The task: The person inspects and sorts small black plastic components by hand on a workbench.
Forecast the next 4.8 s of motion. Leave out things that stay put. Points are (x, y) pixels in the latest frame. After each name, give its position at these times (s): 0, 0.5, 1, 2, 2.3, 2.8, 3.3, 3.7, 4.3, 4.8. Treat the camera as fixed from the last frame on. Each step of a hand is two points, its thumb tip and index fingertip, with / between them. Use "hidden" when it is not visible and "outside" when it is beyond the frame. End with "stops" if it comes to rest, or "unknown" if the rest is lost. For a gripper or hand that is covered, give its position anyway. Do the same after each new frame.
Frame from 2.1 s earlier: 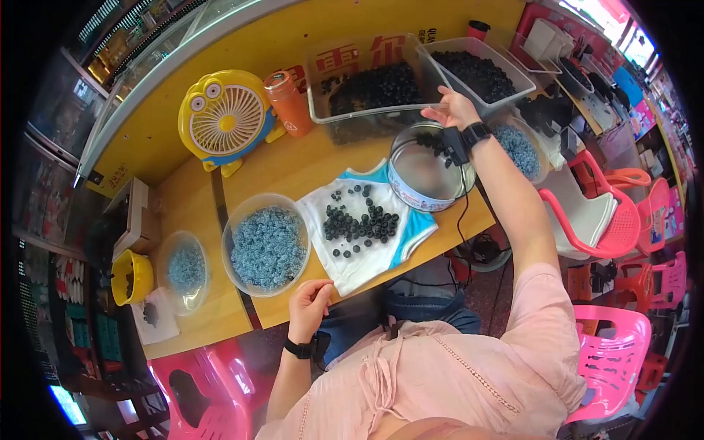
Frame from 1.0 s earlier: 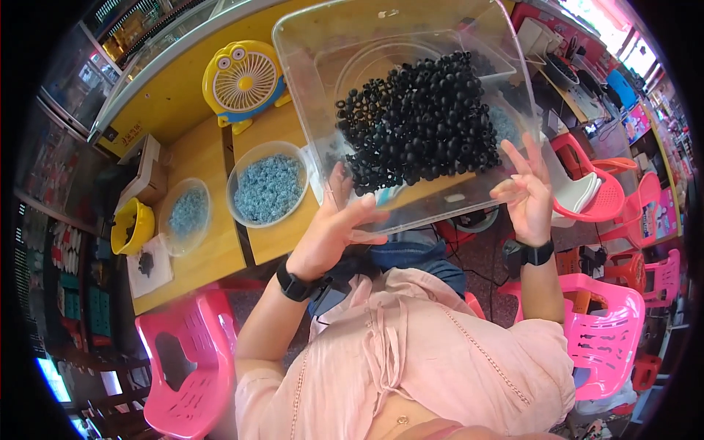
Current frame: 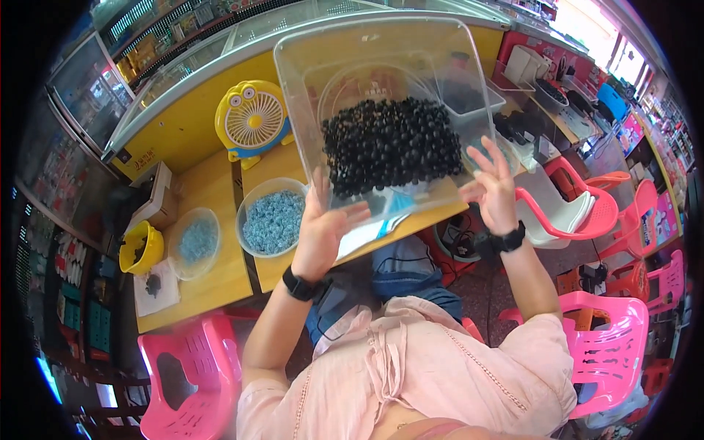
large clear plastic bin of black parts: (387, 126) (384, 122) (391, 120) (368, 76) (370, 79) (373, 89) (368, 92) stops
round metal tin: (414, 165) (414, 165) (414, 165) (414, 165) (414, 165) (414, 165) (414, 165) (414, 165) (426, 169) (429, 166)
left hand: (343, 217)/(319, 169) (335, 216)/(315, 167) (331, 214)/(314, 163) (330, 130)/(309, 111) (340, 132)/(325, 105) (339, 134)/(332, 108) (326, 143)/(319, 124) (328, 148)/(323, 134) (330, 151)/(326, 144) (323, 144)/(323, 136)
right hand: (481, 175)/(484, 140) (483, 181)/(486, 142) (498, 184)/(500, 142) (448, 115)/(447, 86) (440, 109)/(438, 85) (427, 113)/(427, 106) (421, 120)/(421, 117) (421, 128)/(423, 127) (454, 160)/(448, 156) (460, 159)/(452, 155)

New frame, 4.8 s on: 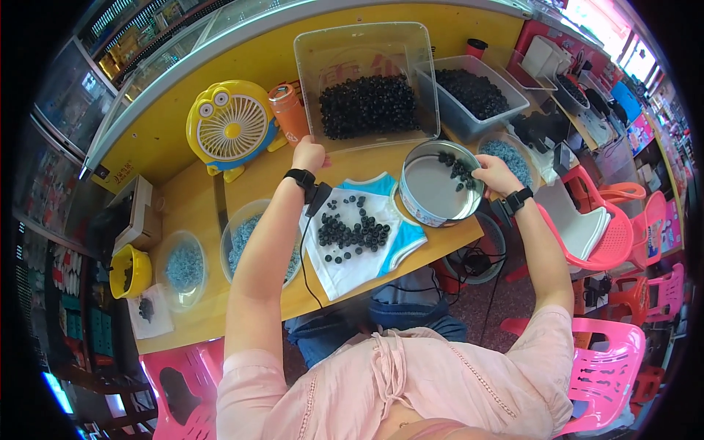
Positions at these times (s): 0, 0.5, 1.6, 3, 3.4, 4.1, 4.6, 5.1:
large clear plastic bin of black parts: (367, 90) (377, 99) (380, 103) (383, 99) (377, 125) (382, 123) (382, 123) (380, 117)
round metal tin: (441, 184) (488, 185) (427, 206) stops
handful of black plastic parts: hidden hidden hidden hidden (387, 100) (342, 204) hidden hidden
left hand: (317, 150)/(317, 138) (315, 153)/(318, 143) (327, 143)/(331, 150) (337, 152)/(340, 154) (334, 139)/(339, 154) (320, 209)/(316, 199) (346, 272)/(349, 263) (345, 276)/(350, 267)
right hand: (476, 174)/(467, 166) (522, 184)/(514, 177) (461, 190)/(456, 190) (350, 138)/(345, 127) (366, 101)/(363, 96) (351, 220)/(346, 214) (350, 216)/(340, 206) (396, 153)/(390, 138)

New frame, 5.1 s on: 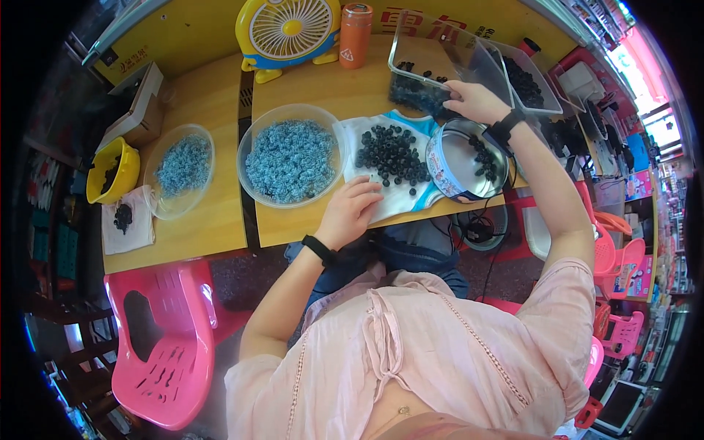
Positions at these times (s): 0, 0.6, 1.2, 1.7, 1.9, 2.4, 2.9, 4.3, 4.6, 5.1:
large clear plastic bin of black parts: (445, 68) (447, 67) (448, 63) (451, 63) (452, 58) (455, 54) (432, 63) (443, 79) stops
handful of black plastic parts: hidden hidden hidden hidden hidden (423, 75) (459, 66) hidden hidden hidden
left hand: (372, 206)/(379, 198) (392, 103)/(386, 104) (403, 109)/(406, 80) (404, 116)/(407, 81) (409, 111)/(408, 79) (408, 101)/(412, 76) (399, 82)/(399, 84) (371, 192)/(374, 181) (373, 192)/(375, 179) (442, 248)/(440, 223)
right hand: (450, 105)/(446, 90) (454, 113)/(449, 109) (454, 77)/(453, 76) (403, 73)/(410, 71) (390, 72)/(390, 62) (408, 72)/(403, 62) (443, 61)/(442, 53) (419, 162)/(415, 154) (414, 191)/(411, 185) (404, 165)/(404, 147)

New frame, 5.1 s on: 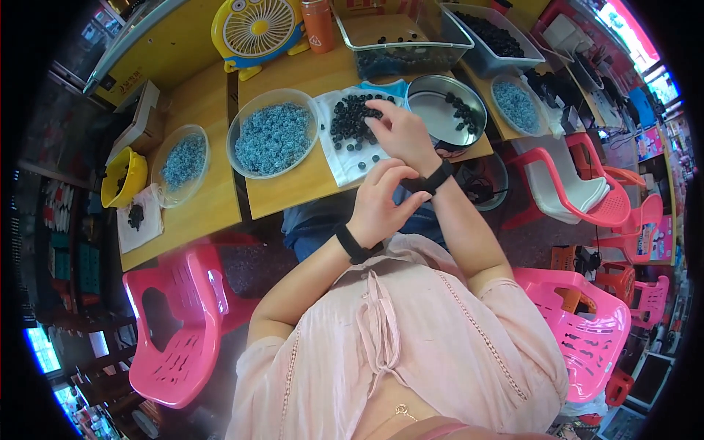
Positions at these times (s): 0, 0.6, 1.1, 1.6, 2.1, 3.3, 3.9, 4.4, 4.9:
left hand: (422, 197)/(412, 170) (404, 199)/(407, 199) (415, 215)/(412, 208) (436, 216)/(432, 188) (444, 219)/(435, 192) (343, 177)/(344, 176) (351, 179)/(350, 177) (352, 174)/(352, 173) (345, 172)/(349, 172)
right hand: (372, 124)/(371, 108) (385, 117)/(382, 101) (409, 127)/(408, 111) (443, 122)/(446, 109) (437, 134)/(440, 121) (461, 160)/(468, 164) (458, 156)/(467, 157) (465, 155)/(473, 153) (489, 180)/(487, 175)

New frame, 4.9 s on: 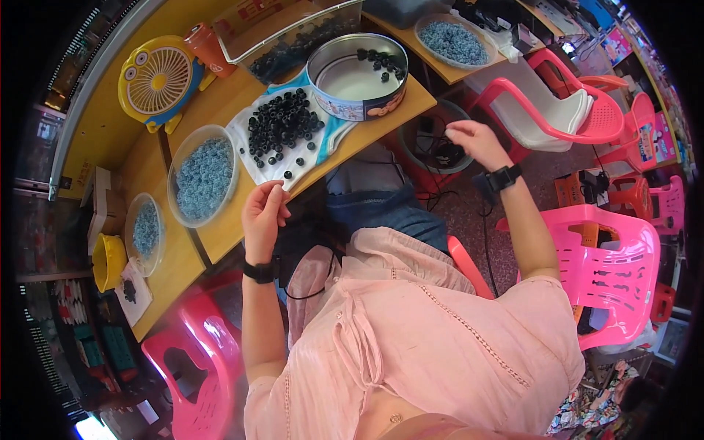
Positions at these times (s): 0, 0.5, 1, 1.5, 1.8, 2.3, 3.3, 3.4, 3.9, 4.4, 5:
small black plastic cap: (242, 151) (242, 151) (242, 151) (242, 151) (242, 151) (242, 151) (254, 136) (253, 137) hidden hidden hidden
left hand: (276, 187)/(282, 184) (376, 379)/(398, 356) (445, 400)/(490, 387) (378, 387)/(407, 391) (308, 229)/(314, 218) (287, 187)/(284, 179) (256, 188)/(261, 179) stops
right hand: (448, 133)/(445, 129) (397, 189)/(404, 179) (400, 190)/(406, 180) (396, 189)/(396, 179) (352, 161)/(351, 155) (320, 145)/(316, 139) (255, 143)/(256, 136) (256, 144)/(257, 138) (280, 141)/(282, 138) (287, 144)/(282, 141) (243, 148)/(241, 150)

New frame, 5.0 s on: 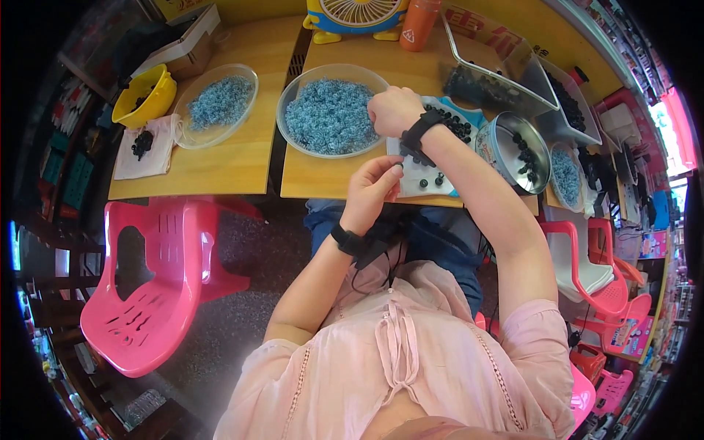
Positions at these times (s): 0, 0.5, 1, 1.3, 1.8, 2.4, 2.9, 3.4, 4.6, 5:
small black plastic cap: (399, 165) (398, 171) (401, 173) (403, 175) (404, 180) (397, 169) (403, 178) (406, 176) (399, 175) (405, 180)
left hand: (397, 169)/(402, 159) (399, 175)/(402, 162) (401, 180)/(405, 166) (395, 176)/(408, 165) (400, 182)/(407, 169) (386, 168)/(403, 162) (396, 179)/(405, 167) (395, 174)/(408, 166) (390, 177)/(399, 170) (399, 181)/(406, 174)
right hand: (384, 120)/(379, 120) (403, 131)/(399, 128) (424, 175)/(419, 170) (422, 179)/(418, 172) (419, 183)/(415, 176) (419, 181)/(416, 173) (418, 182)/(413, 174) (420, 182)/(416, 175) (464, 162)/(460, 160) (445, 179)/(442, 171)

